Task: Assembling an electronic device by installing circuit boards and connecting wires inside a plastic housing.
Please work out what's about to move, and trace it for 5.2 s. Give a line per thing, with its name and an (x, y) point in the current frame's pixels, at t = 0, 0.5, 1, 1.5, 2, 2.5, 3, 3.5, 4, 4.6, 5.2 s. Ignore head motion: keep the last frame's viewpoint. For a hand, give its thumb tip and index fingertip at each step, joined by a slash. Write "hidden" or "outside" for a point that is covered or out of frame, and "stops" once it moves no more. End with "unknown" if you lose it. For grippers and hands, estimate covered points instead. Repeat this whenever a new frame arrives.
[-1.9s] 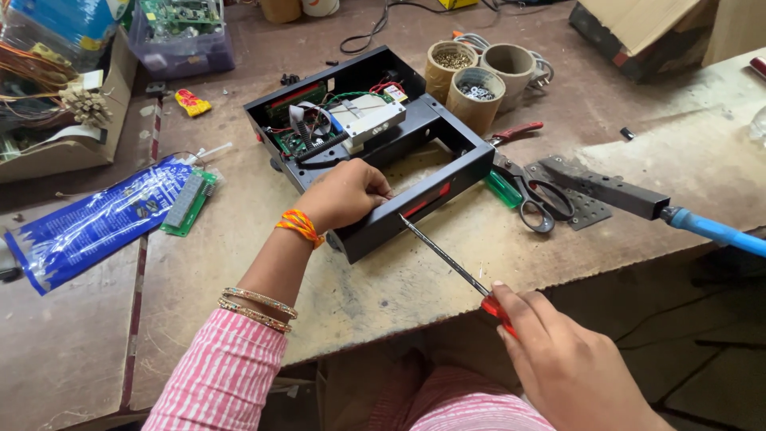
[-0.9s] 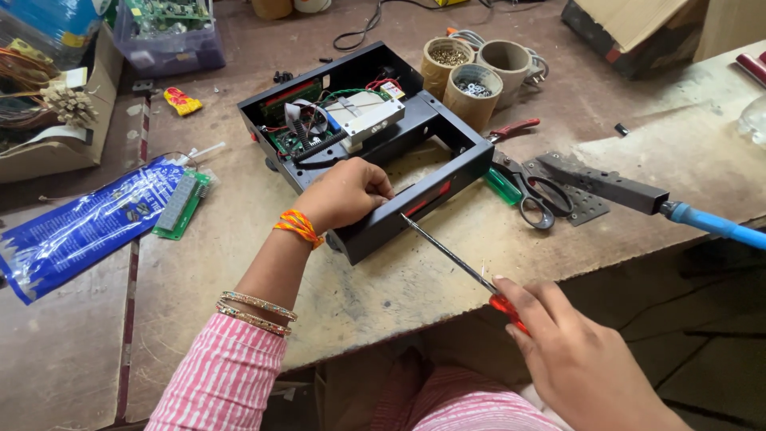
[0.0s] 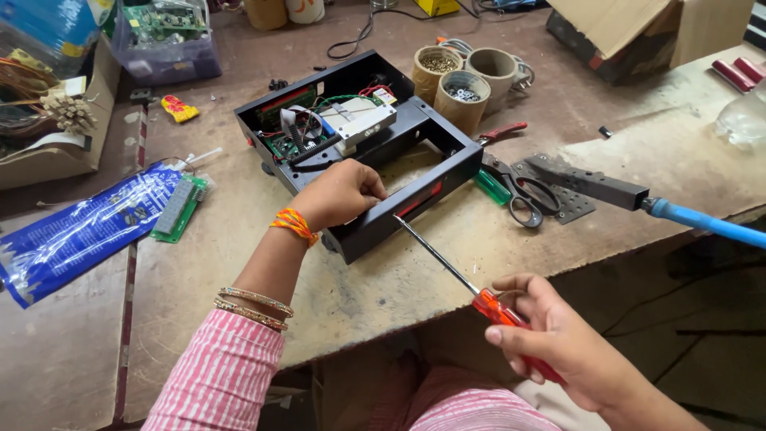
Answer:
red-handled screwdriver: (479, 297) (480, 292) (481, 294) (486, 297) (473, 285) (448, 257) (463, 274) (500, 298) (520, 162) (509, 122) (509, 122)
black device housing with electronics: (359, 151) (359, 147) (362, 151) (365, 151) (362, 149) (362, 146) (367, 149) (372, 156) (381, 158) (392, 141) (392, 141)
left hand: (373, 202)/(381, 198) (374, 202)/(381, 200) (376, 204)/(382, 200) (377, 203)/(384, 201) (376, 205)/(383, 203) (376, 203)/(383, 200) (377, 205)/(385, 202) (379, 208)/(386, 204) (372, 210)/(373, 208) (226, 136)/(230, 132) (203, 112)/(196, 106)
right hand: (494, 333)/(495, 293) (503, 312)/(489, 299) (491, 323)/(489, 283) (501, 287)/(463, 285) (481, 298)/(459, 265) (464, 296)/(441, 248) (451, 274)/(435, 222) (470, 261)/(430, 246) (513, 140)/(528, 106) (509, 121)/(510, 94) (411, 158)/(394, 132)

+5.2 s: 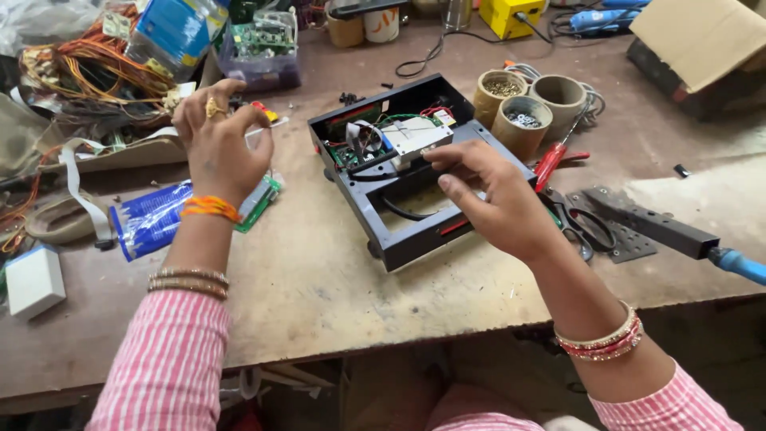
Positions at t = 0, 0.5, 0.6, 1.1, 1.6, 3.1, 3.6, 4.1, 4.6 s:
black device housing with electronics: (419, 168) (419, 168) (419, 168) (419, 168) (425, 159) (404, 174) (387, 129) (401, 146) (412, 147)
white cable tie: hidden (468, 220) (465, 238) (464, 239) (526, 232) (474, 193) (469, 224) (469, 213) (462, 222)
left hand: (271, 128)/(266, 122) (438, 236)/(433, 233) (452, 243)/(442, 246) (435, 229)/(433, 218) (422, 253)/(426, 204) (362, 194)/(347, 193) (361, 198)/(317, 160) (371, 230)/(314, 181) (381, 227)/(316, 176)
right hand: (444, 182)/(431, 156) (500, 218)/(502, 212) (484, 239)/(485, 230) (491, 257)/(473, 231) (541, 274)/(513, 252) (490, 236)/(478, 224) (501, 245)/(486, 239) (487, 222)/(477, 207) (472, 234)/(456, 216)

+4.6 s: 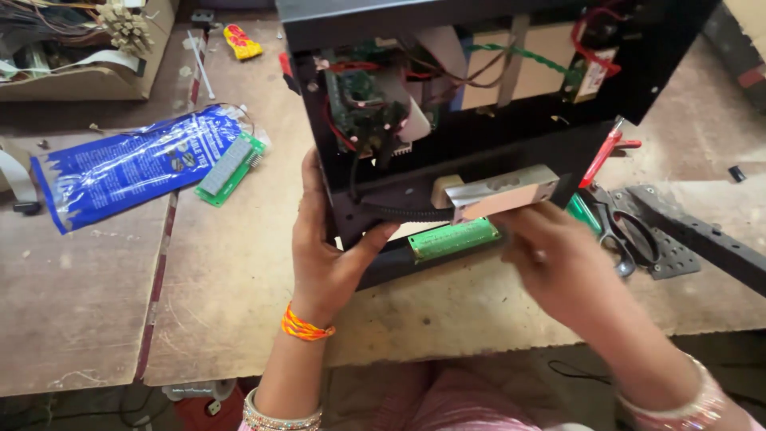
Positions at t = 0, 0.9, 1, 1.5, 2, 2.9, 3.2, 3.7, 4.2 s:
black device housing with electronics: (467, 132) (463, 149) (463, 148) (467, 150) (470, 148) (469, 151) (471, 147) (471, 153) (472, 155)
white cable tie: (498, 228) (481, 250) (478, 252) (461, 261) (460, 272) (465, 241) (463, 255) (458, 261) (425, 248)
right hand: (509, 244)/(491, 219) (482, 262)/(467, 259) (478, 263)/(463, 261) (463, 273)/(446, 267) (461, 285)/(440, 272) (452, 243)/(437, 237) (443, 244)/(428, 234) (457, 254)/(430, 241) (433, 247)/(429, 239)

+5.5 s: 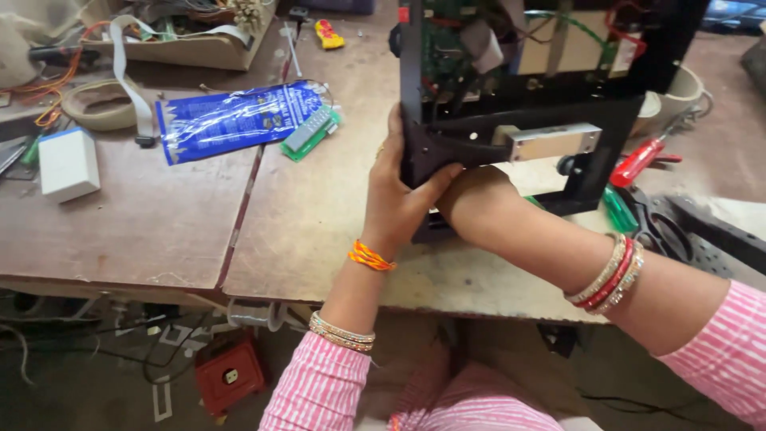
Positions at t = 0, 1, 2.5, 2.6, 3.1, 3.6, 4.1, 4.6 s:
black device housing with electronics: (527, 108) (528, 116) (524, 120) (524, 122) (523, 122) (525, 124) (534, 119) (504, 106)
left hand: (457, 169)/(395, 102) (460, 177)/(403, 108) (457, 179)/(396, 108) (457, 179)/(396, 108) (455, 179)/(398, 110) (457, 181)/(400, 110) (462, 174)/(403, 103) (455, 151)/(414, 100)
right hand: (460, 206)/(449, 196) (486, 221)/(466, 211) (503, 215)/(484, 202) (495, 216)/(477, 202) (504, 213)/(488, 203) (471, 221)/(460, 215) (467, 214)/(458, 208) (465, 209)/(464, 202)

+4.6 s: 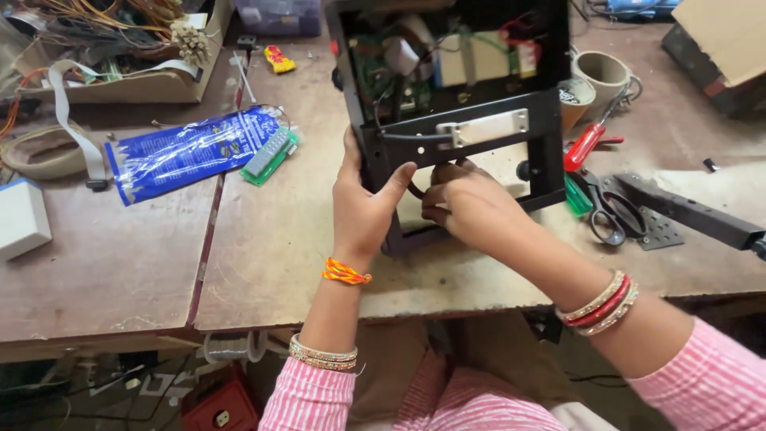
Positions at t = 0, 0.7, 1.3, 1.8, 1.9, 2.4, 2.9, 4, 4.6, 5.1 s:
black device housing with electronics: (455, 114) (432, 137) stops
white cable tie: hidden hidden hidden (449, 189) (440, 192) hidden hidden (444, 182) (445, 210) (446, 223)
left hand: (413, 164)/(368, 117) (391, 163)/(356, 120) (404, 182)/(402, 184) (408, 177)/(406, 180) (410, 178)/(408, 182) (412, 196)/(409, 198) (419, 204)/(418, 207) (366, 203)/(360, 197) (378, 208)/(355, 179) (400, 207)/(358, 179)
right hand: (431, 215)/(429, 209) (430, 212)/(426, 209) (423, 207)/(428, 202) (462, 187)/(448, 183) (459, 186)/(446, 185) (444, 193)/(433, 194) (446, 197)/(430, 196) (438, 200)/(429, 191) (459, 196)/(460, 199) (458, 206)/(471, 200)

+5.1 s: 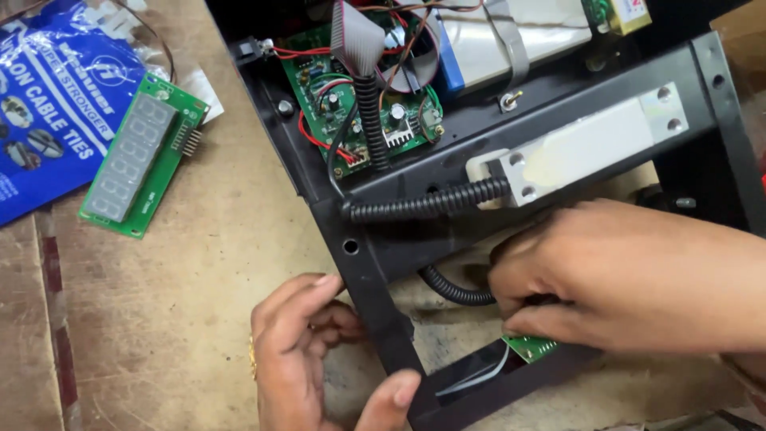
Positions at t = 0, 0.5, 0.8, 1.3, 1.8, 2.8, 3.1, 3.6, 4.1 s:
black device housing with electronics: (515, 186) (516, 206) (571, 273) outside outside (518, 329) (490, 323) (475, 268) (479, 301)
white cable tie: (493, 365) (465, 398) hidden hidden hidden outside outside (468, 412) outside
left hand: (411, 368)/(320, 281) outside/(316, 296) outside/(242, 353) outside outside (418, 382)/(425, 359) (421, 394)/(427, 372) (421, 377)/(443, 354) outside
right hand: (521, 337)/(544, 315) outside/(500, 383) outside outside outside outside outside outside/(424, 393) outside/(453, 427)

